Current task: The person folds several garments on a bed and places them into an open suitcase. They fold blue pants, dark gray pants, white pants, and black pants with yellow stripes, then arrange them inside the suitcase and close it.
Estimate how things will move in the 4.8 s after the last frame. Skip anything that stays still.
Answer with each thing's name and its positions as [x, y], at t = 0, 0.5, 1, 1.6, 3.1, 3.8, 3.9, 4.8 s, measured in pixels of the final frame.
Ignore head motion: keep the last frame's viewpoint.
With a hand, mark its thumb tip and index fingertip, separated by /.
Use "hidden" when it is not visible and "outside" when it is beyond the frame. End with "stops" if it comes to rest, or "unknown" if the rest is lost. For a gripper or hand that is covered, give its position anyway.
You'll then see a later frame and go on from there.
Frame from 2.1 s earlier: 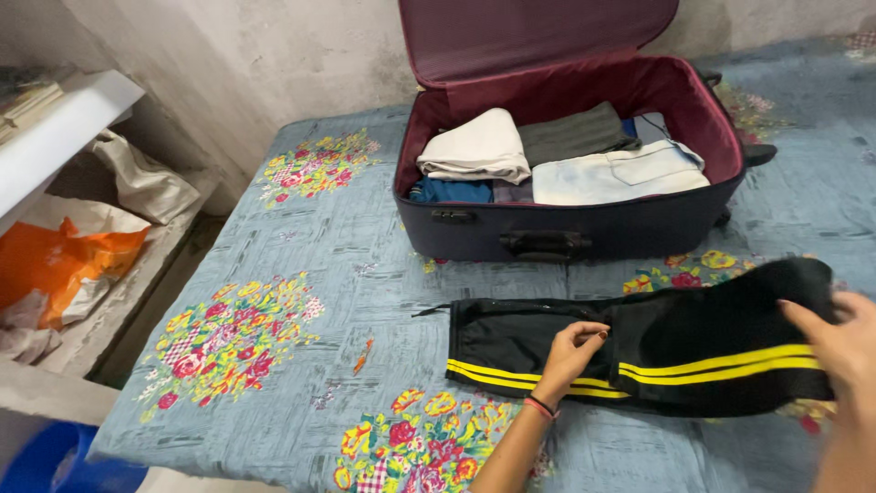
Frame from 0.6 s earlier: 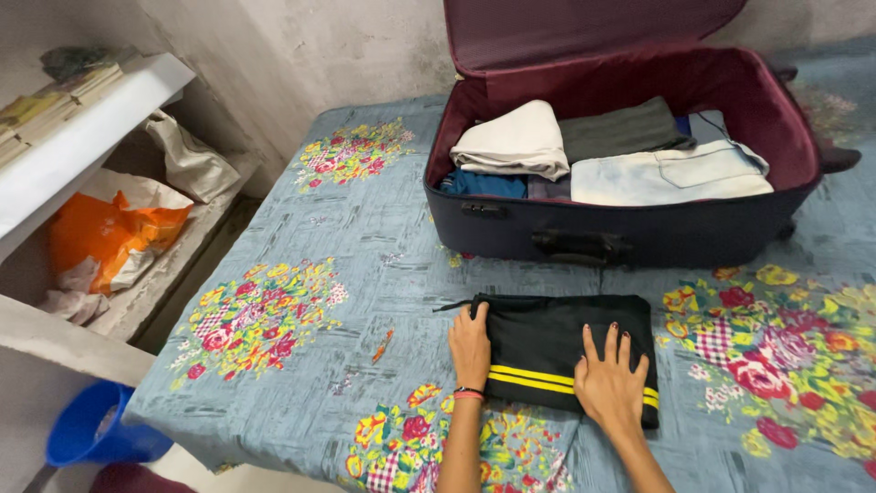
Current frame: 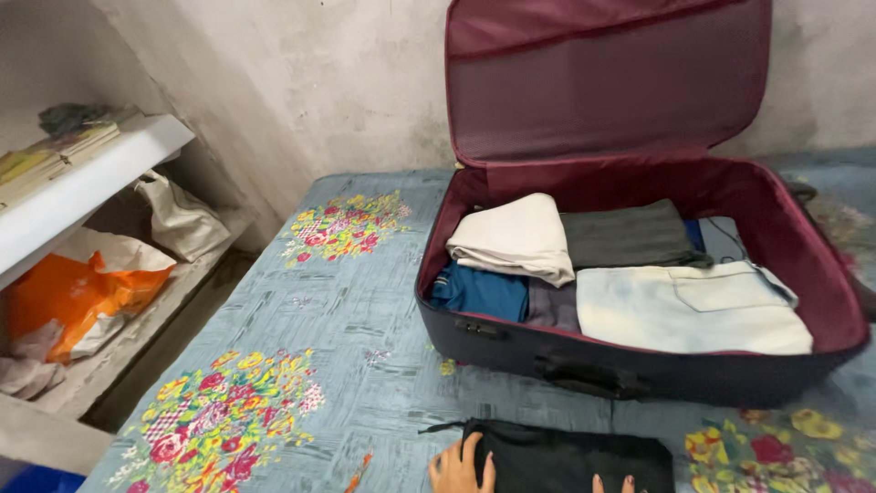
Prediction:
black pants with yellow stripes: [568, 463] [541, 422] [573, 411] [664, 286] [642, 239] [649, 238] [651, 230] [654, 225]
left hand: [493, 454]/[477, 427] [501, 434]/[481, 409] [508, 399]/[498, 389] [524, 268]/[544, 275] [622, 242]/[597, 216] [623, 244]/[603, 221] [612, 242]/[592, 219] [578, 277]/[549, 244]

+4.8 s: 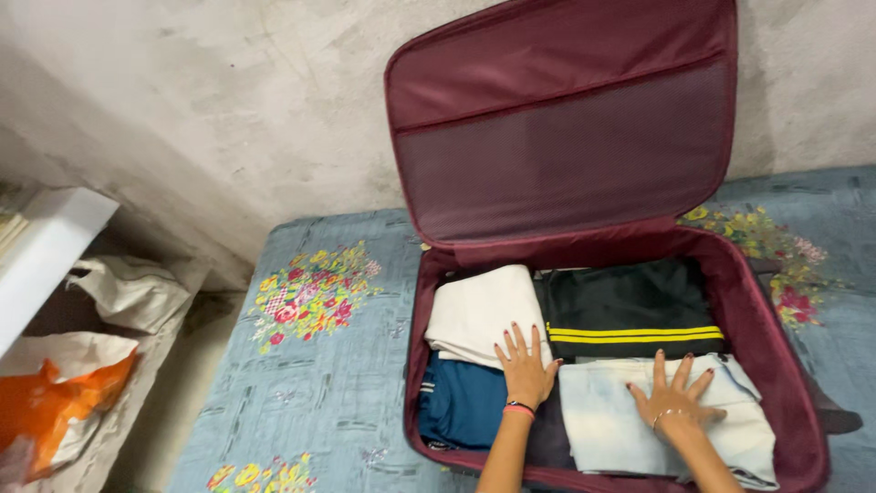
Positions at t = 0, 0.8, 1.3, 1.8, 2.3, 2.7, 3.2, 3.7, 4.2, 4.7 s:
left hand: [562, 359]/[531, 324] [483, 338]/[459, 318] [488, 341]/[470, 318] [506, 356]/[483, 328] [502, 390]/[460, 354] [577, 413]/[524, 370] [599, 386]/[566, 341] [611, 404]/[581, 353] [577, 363]/[551, 326] [515, 336]/[498, 311]
right hand: [631, 385]/[661, 354] [536, 298]/[553, 300] [510, 330]/[527, 298] [519, 359]/[529, 326] [577, 391]/[622, 361] [651, 467]/[675, 451] [635, 405]/[650, 352] [604, 376]/[624, 338] [580, 356]/[594, 320] [534, 333]/[547, 299]

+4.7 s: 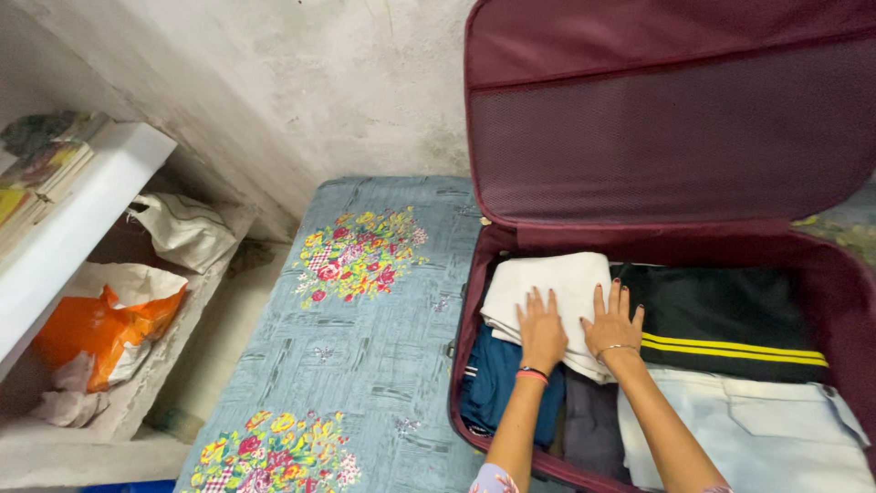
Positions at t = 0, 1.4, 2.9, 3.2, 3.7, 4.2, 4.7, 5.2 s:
left hand: [563, 322]/[547, 292] [551, 328]/[514, 299] [498, 370]/[480, 361] [492, 367]/[481, 359] [513, 401]/[498, 353] [500, 396]/[478, 374] [581, 414]/[564, 366] [587, 444]/[572, 398]
right hand: [584, 320]/[604, 287] [563, 339]/[572, 308] [542, 392]/[561, 395] [550, 402]/[567, 395] [530, 436]/[536, 373] [533, 445]/[540, 416] [631, 418]/[641, 396] [659, 480]/[694, 483]

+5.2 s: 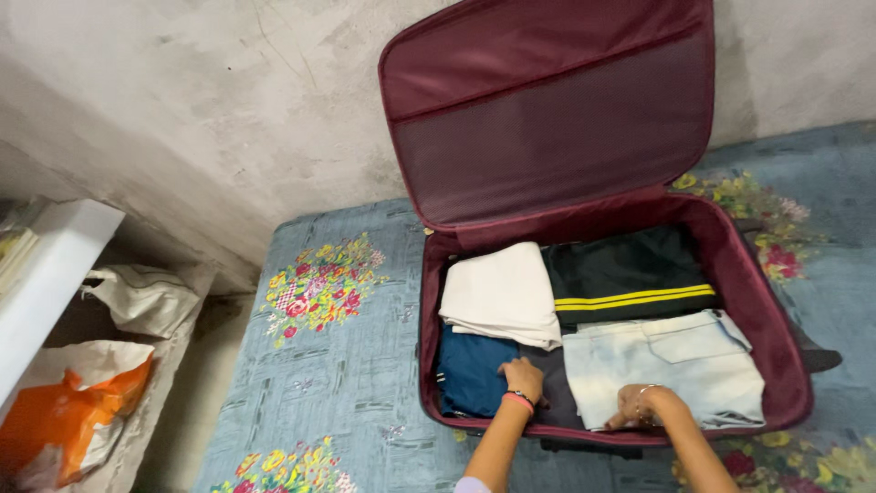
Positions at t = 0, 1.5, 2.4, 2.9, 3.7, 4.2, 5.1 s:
left hand: [552, 409]/[533, 373] [605, 280]/[576, 256] [491, 308]/[471, 289] [495, 318]/[461, 299] [497, 394]/[471, 326] [507, 384]/[498, 341] [603, 400]/[591, 319]
right hand: [613, 423]/[642, 420] [635, 270]/[655, 246] [508, 304]/[512, 276] [499, 322]/[506, 295] [513, 400]/[502, 336] [540, 375]/[514, 346] [639, 391]/[621, 321]

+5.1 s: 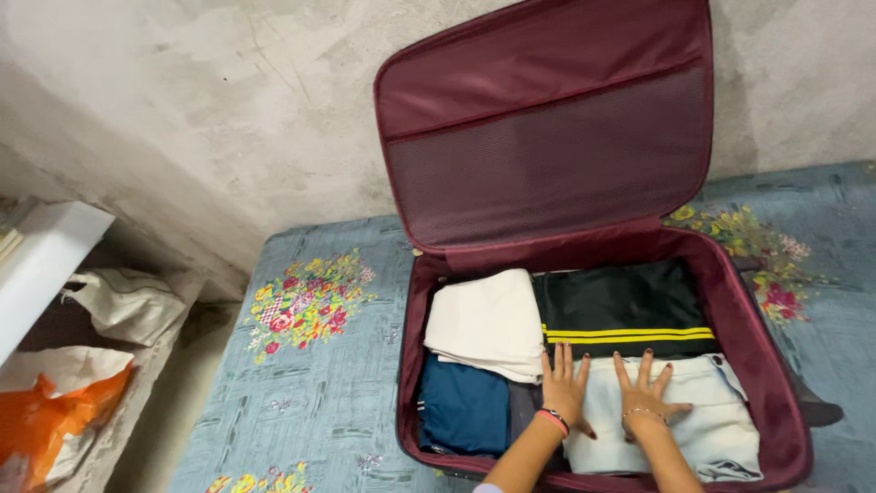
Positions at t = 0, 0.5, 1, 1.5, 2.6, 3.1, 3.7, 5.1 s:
left hand: [594, 436]/[583, 349] [623, 383]/[589, 329] [622, 359]/[595, 312] [617, 324]/[591, 294] [589, 381]/[562, 329] [508, 430]/[473, 368] [484, 379]/[455, 335] [514, 333]/[489, 305]
right hand: [632, 428]/[615, 352] [636, 402]/[650, 325] [619, 358]/[642, 302] [617, 301]/[636, 273] [630, 377]/[660, 333] [551, 423]/[578, 368] [511, 370]/[523, 333] [545, 300]/[553, 273]

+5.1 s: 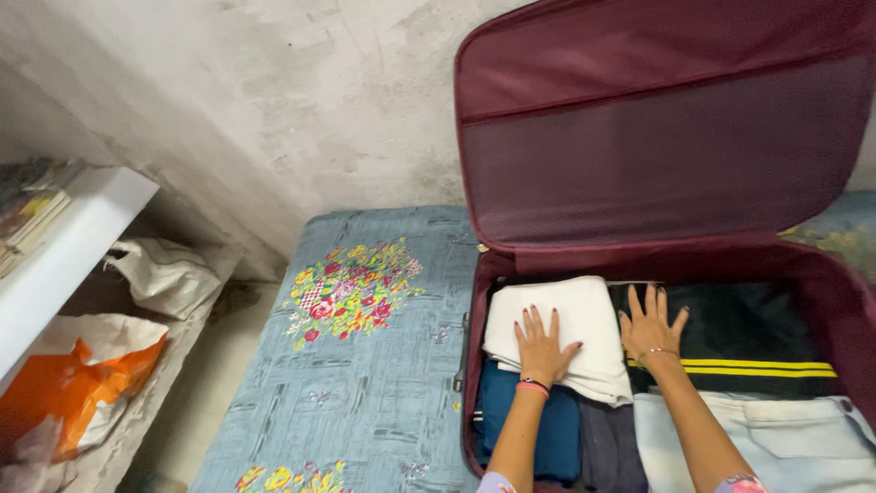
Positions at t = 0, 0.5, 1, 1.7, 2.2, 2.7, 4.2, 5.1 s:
left hand: [580, 346]/[552, 310] [657, 347]/[634, 310] [679, 364]/[636, 324] [685, 448]/[653, 382] [625, 483]/[583, 420] [560, 438]/[539, 413] [554, 346]/[526, 317] [637, 366]/[613, 330]
right hand: [620, 313]/[632, 283] [674, 323]/[687, 298] [723, 360]/[745, 324] [727, 456]/[771, 400] outside/[651, 446] [566, 460]/[570, 433] [574, 346]/[585, 313] [670, 336]/[677, 318]

